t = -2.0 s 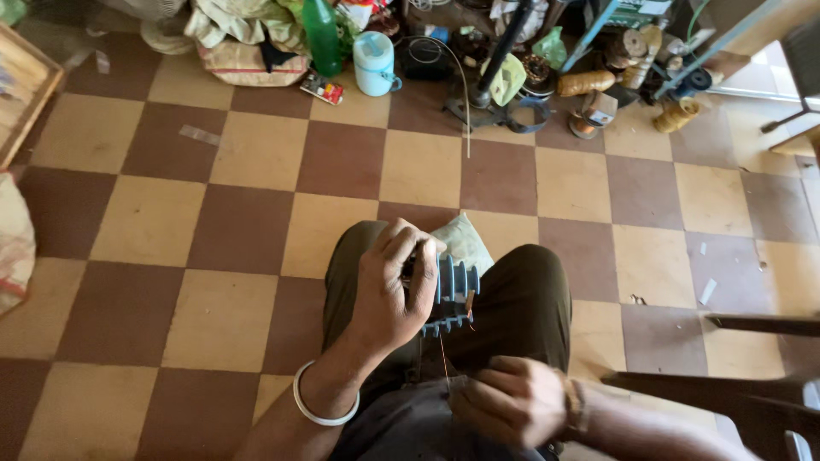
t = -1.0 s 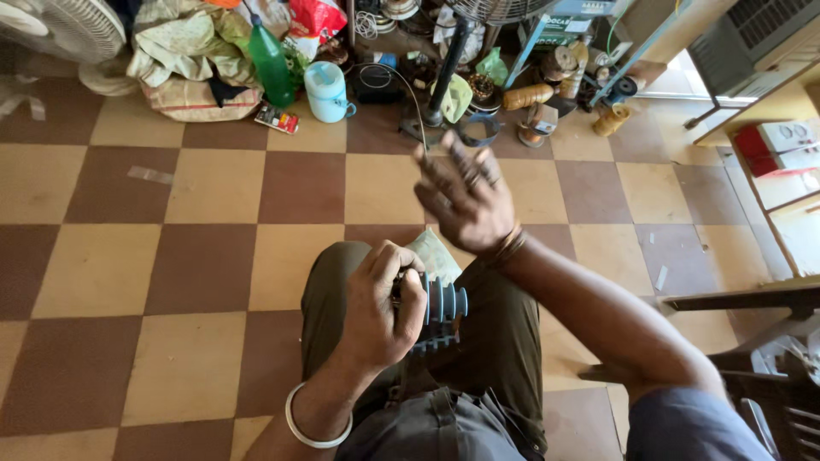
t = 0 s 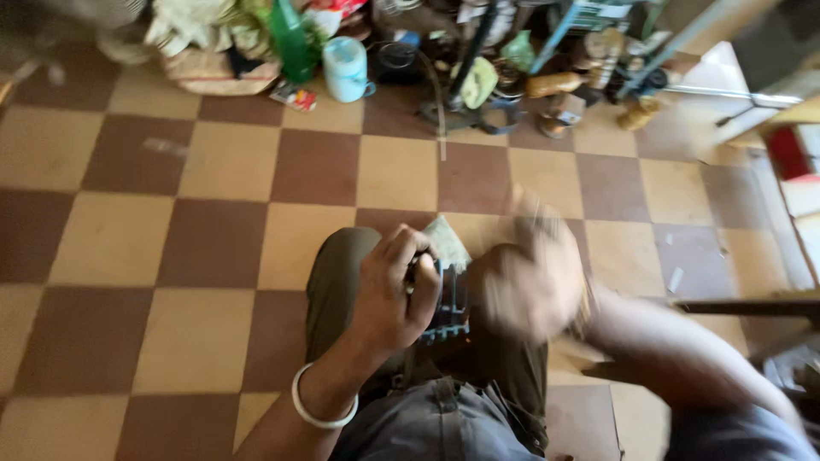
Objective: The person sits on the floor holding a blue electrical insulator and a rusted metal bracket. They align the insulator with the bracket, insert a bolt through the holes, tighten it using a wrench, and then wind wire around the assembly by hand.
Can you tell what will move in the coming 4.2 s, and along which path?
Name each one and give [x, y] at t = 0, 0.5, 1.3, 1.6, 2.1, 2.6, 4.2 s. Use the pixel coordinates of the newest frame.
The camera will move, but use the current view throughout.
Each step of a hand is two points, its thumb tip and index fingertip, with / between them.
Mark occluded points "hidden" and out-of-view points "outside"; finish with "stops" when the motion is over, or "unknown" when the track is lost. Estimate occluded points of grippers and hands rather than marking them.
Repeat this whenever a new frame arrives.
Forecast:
right hand: [484, 281]/[470, 266] [477, 323]/[466, 311] [428, 259]/[415, 253] [479, 291]/[467, 277] [487, 313]/[477, 304] [468, 363]/[454, 352] [439, 369]/[419, 348]

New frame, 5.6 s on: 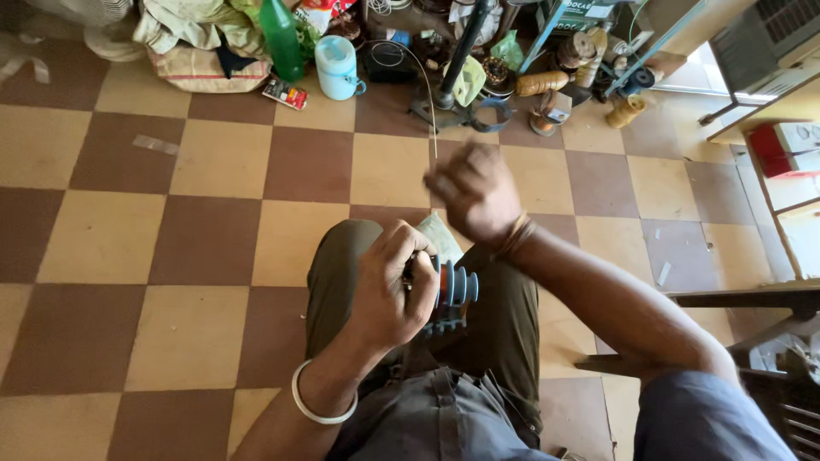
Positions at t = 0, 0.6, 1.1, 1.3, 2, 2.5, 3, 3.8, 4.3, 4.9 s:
left hand: [423, 252]/[426, 255] [419, 247]/[422, 250] [418, 243]/[420, 248] [412, 239]/[411, 245] [418, 246]/[422, 250] [426, 252]/[427, 254] [421, 247]/[421, 251] [426, 245]/[429, 240] [421, 252]/[421, 252] [417, 251]/[416, 250]
right hand: [443, 197]/[430, 183] [430, 263]/[421, 239] [435, 290]/[419, 270] [448, 311]/[444, 309] [449, 269]/[438, 245] [453, 265]/[436, 253] [440, 332]/[424, 321] [454, 181]/[436, 181] [449, 217]/[443, 197] [429, 338]/[416, 334]

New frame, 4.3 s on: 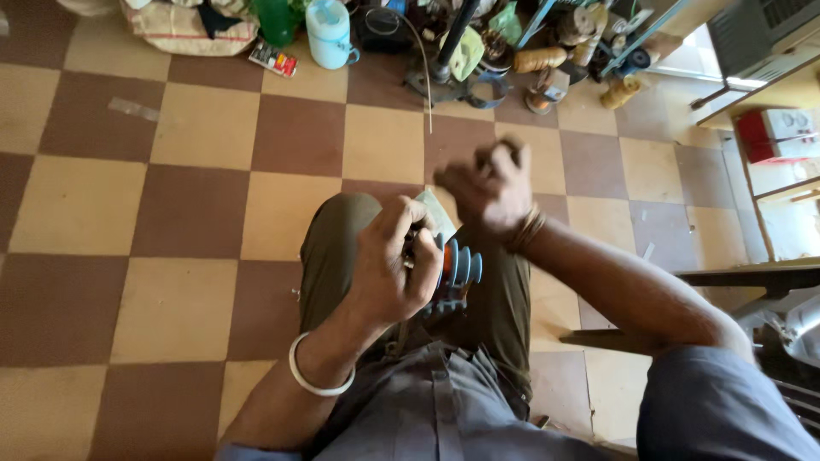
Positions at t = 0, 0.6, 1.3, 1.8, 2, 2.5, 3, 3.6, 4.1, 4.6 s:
blue ribbed insulator and bracket assembly: [452, 274] [448, 269] [449, 271] [458, 272] [455, 272] [447, 270] [443, 271] [436, 265] [439, 269] [443, 266]
left hand: [426, 225]/[426, 225] [422, 225]/[420, 223] [423, 229]/[423, 227] [433, 236]/[432, 230] [433, 232]/[431, 229] [421, 230]/[421, 226] [416, 226]/[417, 226] [407, 227]/[407, 223] [410, 231]/[408, 226] [413, 225]/[413, 222]
right hand: [451, 192]/[446, 171] [428, 312]/[415, 308] [471, 223]/[452, 209] [474, 218]/[467, 209] [436, 264]/[426, 247] [430, 282]/[421, 277] [429, 282]/[426, 269] [451, 378]/[425, 387] [447, 356]/[433, 341] [428, 362]/[426, 355]

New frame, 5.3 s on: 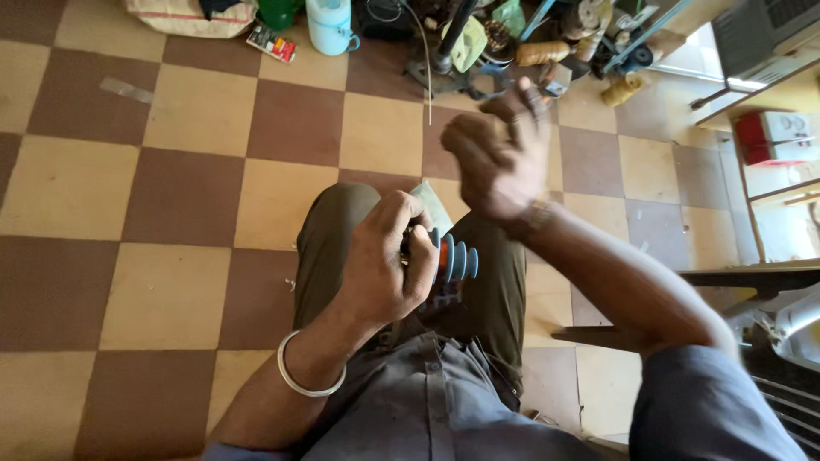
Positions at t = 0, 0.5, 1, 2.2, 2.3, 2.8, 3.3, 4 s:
right hand: [463, 179]/[455, 166] [452, 182]/[442, 160] [450, 192]/[445, 167] [442, 343]/[430, 337] [467, 303]/[457, 297] [470, 272]/[452, 270] [476, 249]/[468, 237] [432, 323]/[420, 319]

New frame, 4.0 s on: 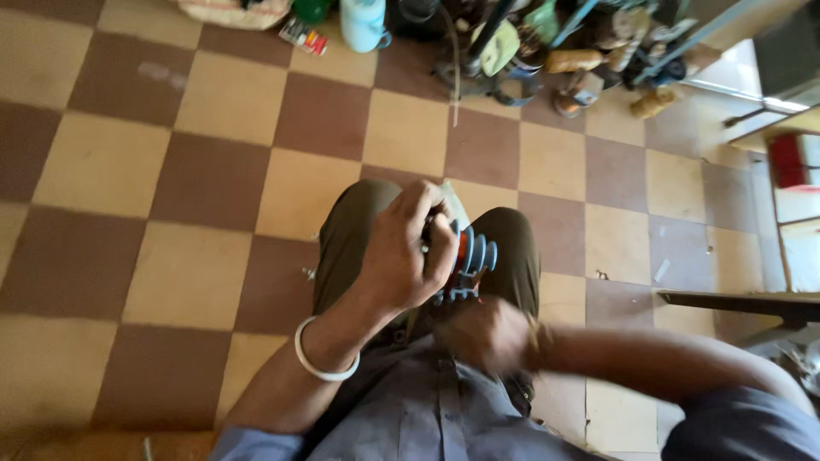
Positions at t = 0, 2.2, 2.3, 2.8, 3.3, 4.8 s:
blue ribbed insulator and bracket assembly: [465, 261] [431, 255] [440, 258] [472, 260] [461, 263] [462, 269]
left hand: [443, 217]/[444, 212] [421, 205]/[437, 202] [425, 213]/[441, 209] [454, 222]/[467, 217] [439, 226]/[451, 221] [439, 227]/[451, 224]
right hand: [449, 323]/[437, 318] [405, 355]/[406, 336] [419, 384]/[413, 354] [503, 330]/[495, 317] [469, 365]/[459, 357] [440, 338]/[426, 326]

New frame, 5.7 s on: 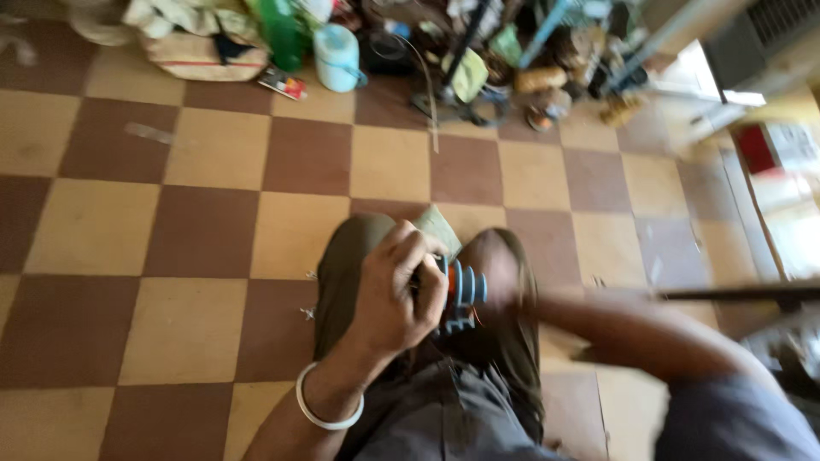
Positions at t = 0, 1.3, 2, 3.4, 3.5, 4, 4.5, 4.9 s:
thin copper wire: hidden [462, 255] [443, 343] [445, 362] [445, 363] hidden hidden hidden
right hand: [435, 272]/[421, 270] [499, 215]/[487, 200] [453, 376]/[442, 365] [457, 366]/[430, 349] [500, 405]/[473, 401] [481, 367]/[473, 354] [523, 388]/[493, 375] [433, 337]/[423, 327]

